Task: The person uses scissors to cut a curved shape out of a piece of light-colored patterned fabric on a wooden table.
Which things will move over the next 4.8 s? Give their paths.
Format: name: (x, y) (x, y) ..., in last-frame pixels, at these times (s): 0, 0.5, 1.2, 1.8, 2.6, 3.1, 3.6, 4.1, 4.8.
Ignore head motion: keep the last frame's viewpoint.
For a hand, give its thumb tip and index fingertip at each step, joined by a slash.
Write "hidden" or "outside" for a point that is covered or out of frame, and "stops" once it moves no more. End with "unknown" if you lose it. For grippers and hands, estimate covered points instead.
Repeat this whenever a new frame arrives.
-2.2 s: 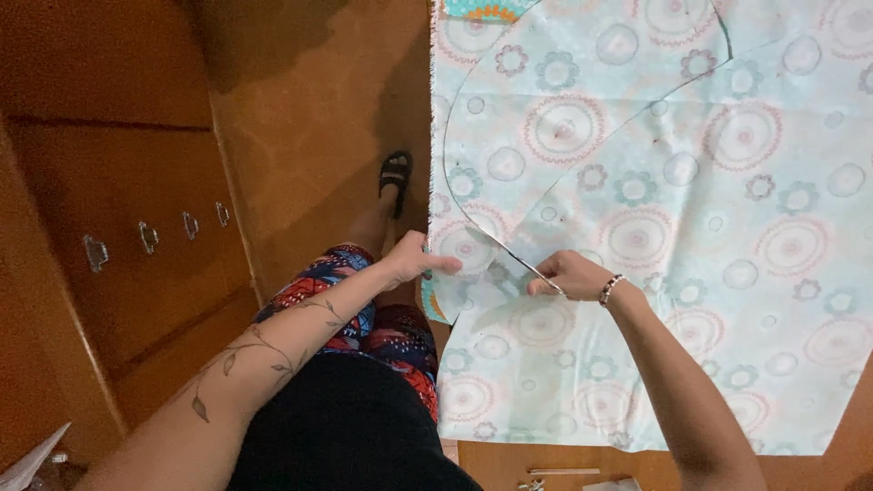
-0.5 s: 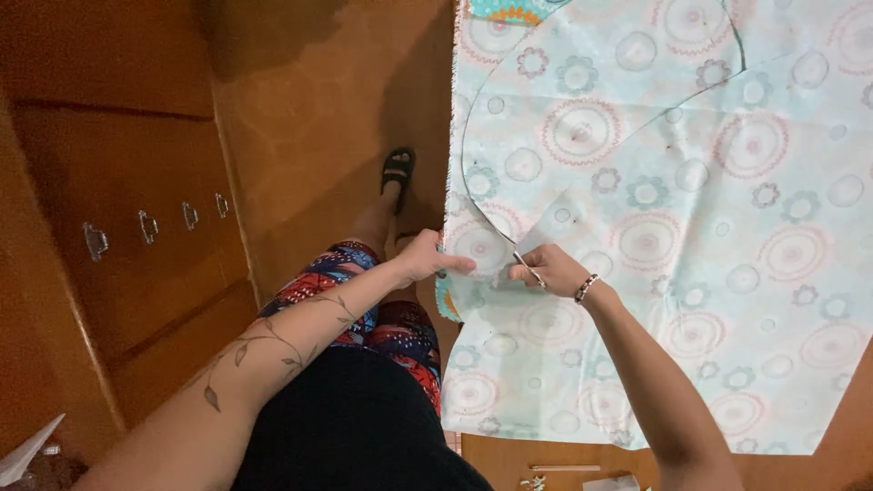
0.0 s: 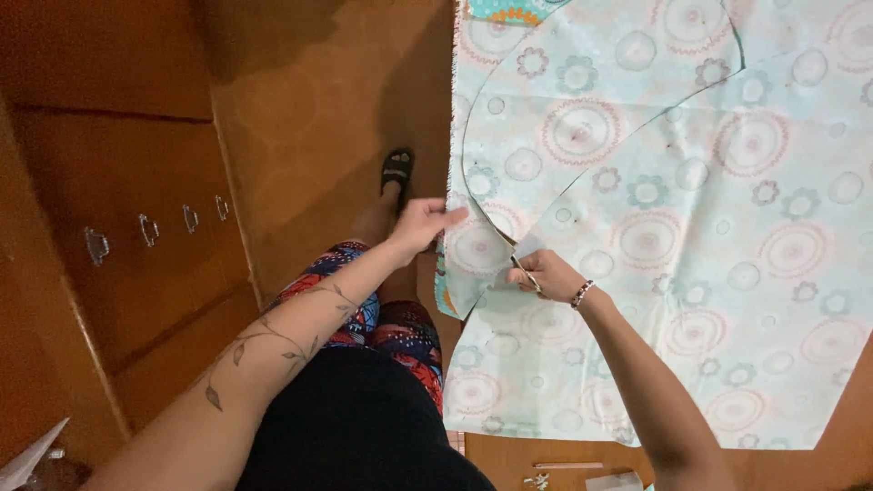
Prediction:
metal scissors: (517, 262) (505, 243) (494, 247) (482, 229) (476, 218) (472, 213) (463, 206) (465, 178) (459, 184)
strip of light patterned fabric: (475, 254) (472, 251) (462, 249) (453, 242) (449, 239) (441, 235) (446, 150) (451, 142) (452, 132)
left hand: (463, 214)/(458, 215) (461, 212)/(456, 217) (460, 212)/(454, 218) (460, 213)/(452, 219) (459, 213)/(453, 217) (452, 213)/(446, 217) (460, 127)/(457, 138) (458, 126)/(451, 134) (457, 124)/(447, 132)
right hand: (501, 278)/(530, 289) (492, 259)/(520, 271) (481, 264)/(505, 280) (469, 244)/(495, 263) (466, 239)/(479, 260) (454, 224)/(474, 248) (439, 223)/(459, 252) (441, 190)/(450, 223) (432, 199)/(444, 228)

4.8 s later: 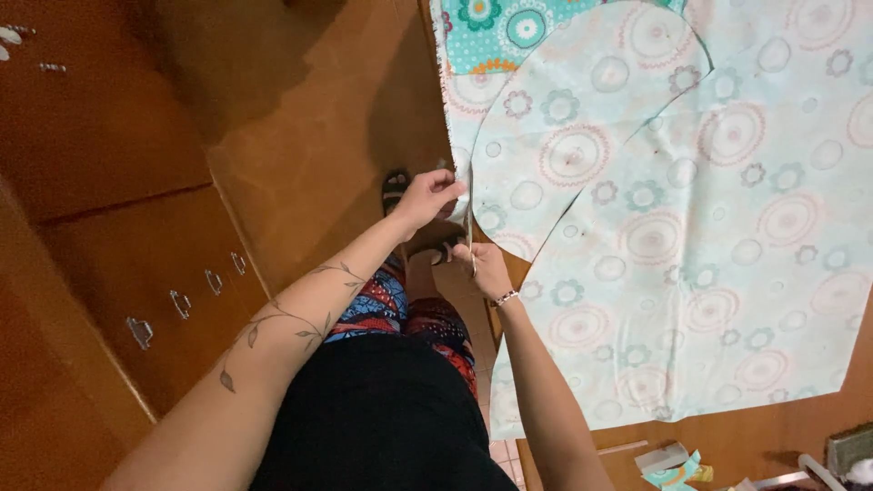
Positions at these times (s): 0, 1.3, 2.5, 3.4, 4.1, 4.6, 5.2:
metal scissors: (471, 226) (468, 204) (468, 179) (466, 171) (463, 168) (475, 157) (473, 148)
strip of light patterned fabric: (458, 188) (460, 159) (461, 137) (467, 117) (469, 113) (472, 109) (470, 105)
left hand: (462, 181)/(454, 189) (467, 154)/(462, 154) (465, 153)/(455, 166) (475, 122)/(454, 138) stops
right hand: (449, 245)/(465, 269) (448, 212)/(454, 241) (442, 191)/(446, 223) (443, 179)/(435, 215) (437, 170)/(439, 209) (449, 174)/(437, 188) (443, 148)/(440, 191)

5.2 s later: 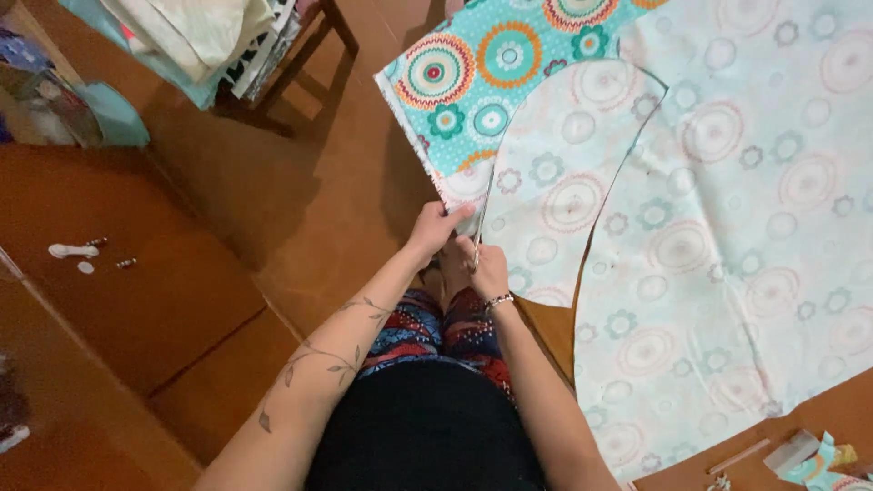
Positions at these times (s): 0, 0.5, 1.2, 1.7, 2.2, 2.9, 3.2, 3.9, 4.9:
metal scissors: (480, 226) (484, 208) (484, 205) (482, 202) (484, 198) (485, 191) (490, 175) (493, 177) (554, 177)
left hand: (475, 210)/(459, 226) (471, 210)/(451, 226) (468, 214)/(454, 228) (463, 212)/(450, 225) (470, 211)/(456, 223) (465, 214)/(459, 221) (469, 206)/(467, 214) (466, 210)/(461, 218) (478, 170)/(476, 179)
right hand: (455, 237)/(465, 271) (466, 212)/(466, 248) (467, 211)/(469, 248) (463, 202)/(467, 241) (468, 197)/(464, 237) (464, 190)/(461, 226) (473, 172)/(464, 216) (474, 174)/(469, 212) (577, 202)/(595, 188)

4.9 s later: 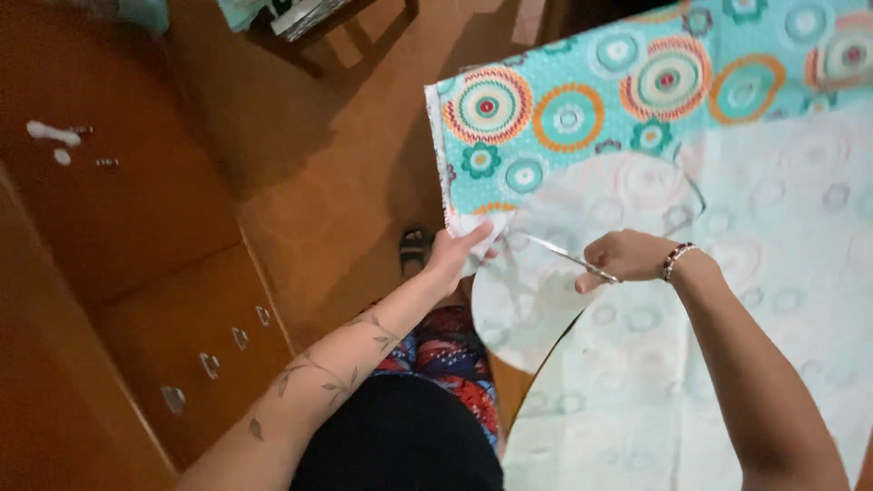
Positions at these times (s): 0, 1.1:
metal scissors: (566, 255) (531, 217)
strip of light patterned fabric: (473, 235) (491, 226)
right hand: (578, 291)/(600, 280) (564, 240)/(571, 216)

